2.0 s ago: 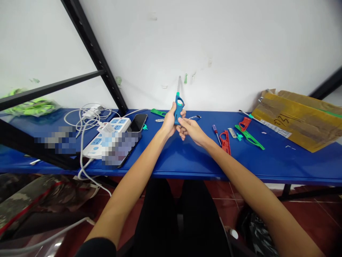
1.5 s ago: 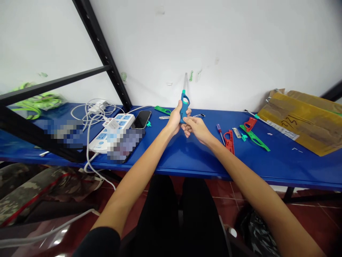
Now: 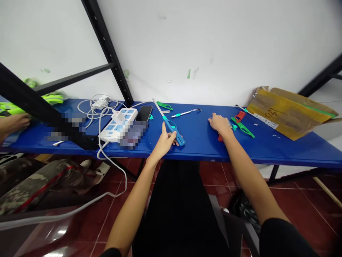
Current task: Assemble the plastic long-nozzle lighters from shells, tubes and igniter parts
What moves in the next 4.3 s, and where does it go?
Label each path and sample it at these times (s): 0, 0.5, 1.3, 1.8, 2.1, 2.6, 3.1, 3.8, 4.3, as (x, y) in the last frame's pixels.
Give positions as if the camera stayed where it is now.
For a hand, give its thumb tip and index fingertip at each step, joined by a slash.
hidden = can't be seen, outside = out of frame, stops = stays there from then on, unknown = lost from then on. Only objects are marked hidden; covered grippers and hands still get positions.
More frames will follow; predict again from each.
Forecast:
blue long-nozzle lighter: (169, 125) (169, 130) (170, 135) (171, 134) (170, 134) (172, 133) (173, 132) (180, 131) (180, 131)
purple-handled screwdriver: (210, 127) (208, 129) (199, 133) (199, 132) (199, 132) (197, 136) (198, 135) (195, 134) (192, 134)
left hand: (179, 131)/(170, 122) (182, 138)/(182, 133) (184, 141)/(180, 133) (183, 141)/(180, 133) (183, 141)/(180, 134) (183, 141)/(181, 134) (189, 148)/(189, 145) (187, 146)/(188, 146) (187, 145)/(188, 145)
right hand: (209, 119)/(212, 116) (206, 126)/(215, 113) (201, 131)/(203, 117) (201, 131)/(204, 118) (201, 131)/(201, 117) (200, 129)/(198, 119) (200, 131)/(208, 117) (194, 135)/(197, 120) (189, 135)/(189, 121)

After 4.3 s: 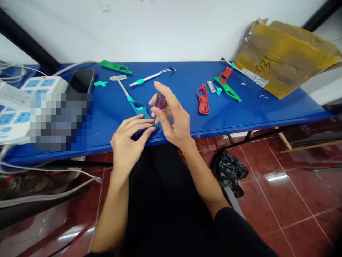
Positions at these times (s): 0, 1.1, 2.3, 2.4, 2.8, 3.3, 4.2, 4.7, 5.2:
blue long-nozzle lighter: (137, 107) (131, 105) (128, 105) stops
purple-handled screwdriver: (158, 109) (134, 106) (142, 108) (144, 105) (135, 110) (137, 109) (130, 106) (130, 109) (135, 107)
left hand: (153, 126)/(155, 126) (152, 125)/(154, 127) (149, 125)/(153, 123) (148, 124)/(152, 123) (152, 127)/(153, 121) (148, 129)/(152, 119) stops
right hand: (151, 112)/(146, 86) (122, 102)/(107, 98) (131, 96)/(125, 98) (134, 96)/(123, 97) (130, 108)/(102, 100) (137, 104)/(118, 85) (128, 102)/(108, 87) (130, 106)/(110, 95) (140, 103)/(112, 86)

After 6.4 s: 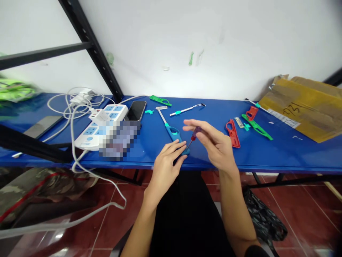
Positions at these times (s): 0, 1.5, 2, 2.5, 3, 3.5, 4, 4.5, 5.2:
blue long-nozzle lighter: (172, 131) (174, 134) (172, 136) (197, 129) (209, 131) (212, 130) (243, 114) (334, 93) outside
purple-handled screwdriver: (193, 138) (218, 122) (207, 130) stops
left hand: (186, 154)/(190, 145) (191, 160)/(193, 145) (200, 199)/(203, 201) (200, 192)/(201, 194) (201, 194)/(201, 194) (201, 194)/(201, 194) (200, 194)/(200, 195) (198, 188)/(199, 193) (189, 46)/(198, 69)
right hand: (195, 132)/(185, 122) (213, 113)/(208, 106) (180, 141)/(181, 133) (195, 132)/(197, 142) (199, 130)/(202, 138) (200, 130)/(203, 138) (236, 113)/(231, 119) outside (255, 113)/(251, 113)

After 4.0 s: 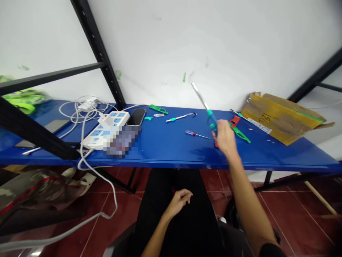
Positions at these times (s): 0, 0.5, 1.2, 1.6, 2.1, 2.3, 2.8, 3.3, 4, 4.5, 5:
blue long-nozzle lighter: (211, 118) (286, 107) stops
red lighter shell half: (235, 121) (235, 121) (232, 119) (225, 124) stops
green lighter shell half: (240, 133) (240, 133) (240, 133) (239, 133) (240, 135) (240, 136) (240, 140) stops
metal nozzle tube with teal collar: (240, 115) (240, 115) (240, 115) (240, 115) (240, 115) (240, 115) (239, 114) (244, 112) (233, 119) stops
yellow taped cardboard box: (282, 118) (282, 118) (282, 118) (282, 118) (282, 118) (282, 118) (282, 118) (282, 118) (274, 115) (279, 116) (279, 115)
small teal trigger piece: (230, 132) (230, 132) (230, 132) (230, 132) (230, 132) (231, 136) (235, 148) stops
small silver igniter part: (224, 129) (224, 129) (224, 129) (224, 129) (224, 129) (221, 129) (216, 131) stops
left hand: (192, 193)/(193, 197) (191, 189)/(192, 195) (178, 75)/(187, 87) (180, 96)/(180, 98) (174, 102)/(171, 103) (177, 105)/(175, 107) (180, 111)/(179, 113) (181, 113)/(181, 115) stops
right hand: (217, 120)/(215, 125) (296, 107)/(300, 109) (237, 121)/(234, 121) (230, 125)/(234, 126) (233, 123)/(232, 120) (224, 127)/(222, 126) (242, 117)/(238, 114) (246, 111)/(244, 113) (265, 104)/(270, 101) (278, 106)/(291, 109) (279, 108)/(290, 109)

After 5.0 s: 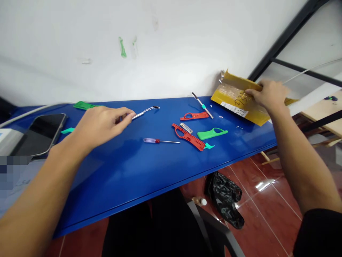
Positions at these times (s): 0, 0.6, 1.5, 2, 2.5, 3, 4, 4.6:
metal nozzle tube with teal collar and wires: (139, 115) (139, 115) (139, 115) (139, 115) (139, 115) (139, 115) (127, 114) (128, 121)
left hand: (130, 116)/(135, 117) (131, 116)/(136, 118) (128, 115)/(133, 117) (114, 105)/(117, 109) (9, 78)/(19, 82) (34, 97)/(47, 100) (120, 118)/(122, 120) (42, 96)/(55, 103)
right hand: (246, 90)/(255, 89) (239, 94)/(249, 93) (212, 105)/(211, 105) unknown

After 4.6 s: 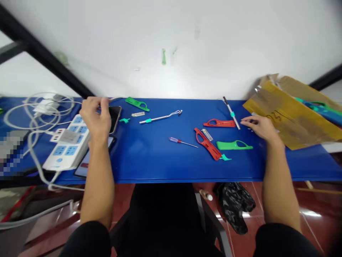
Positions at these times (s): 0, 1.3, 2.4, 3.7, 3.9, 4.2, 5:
left hand: (109, 100)/(114, 103) (137, 150)/(138, 154) (137, 150)/(138, 155) (71, 91)/(104, 94) unknown
right hand: (237, 120)/(238, 121) (236, 120)/(240, 123) (255, 112)/(259, 117) (218, 95)/(220, 99) (209, 102)/(212, 108) (214, 114)/(215, 115) (208, 150)/(208, 142)

